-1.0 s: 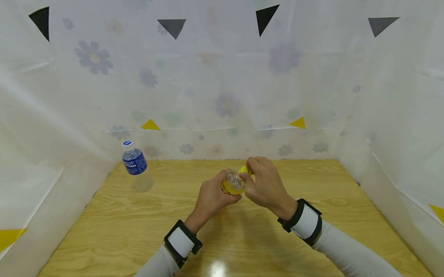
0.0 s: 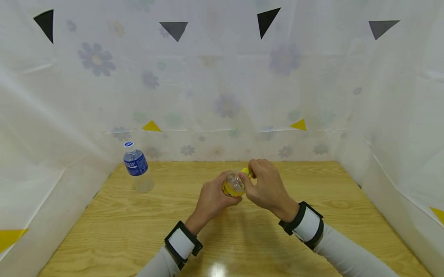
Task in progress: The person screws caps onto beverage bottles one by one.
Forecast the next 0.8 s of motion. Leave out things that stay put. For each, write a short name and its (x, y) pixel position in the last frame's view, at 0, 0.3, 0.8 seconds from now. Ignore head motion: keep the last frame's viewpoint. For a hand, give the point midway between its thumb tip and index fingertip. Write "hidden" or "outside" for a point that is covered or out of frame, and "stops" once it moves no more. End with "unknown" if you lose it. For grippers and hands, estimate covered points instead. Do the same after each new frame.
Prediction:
orange drink bottle with yellow label: (230, 191) (230, 190) (220, 181)
yellow bottle cap: (246, 172) (247, 172) (229, 160)
left hand: (241, 186) (241, 186) (227, 174)
right hand: (248, 178) (247, 178) (246, 169)

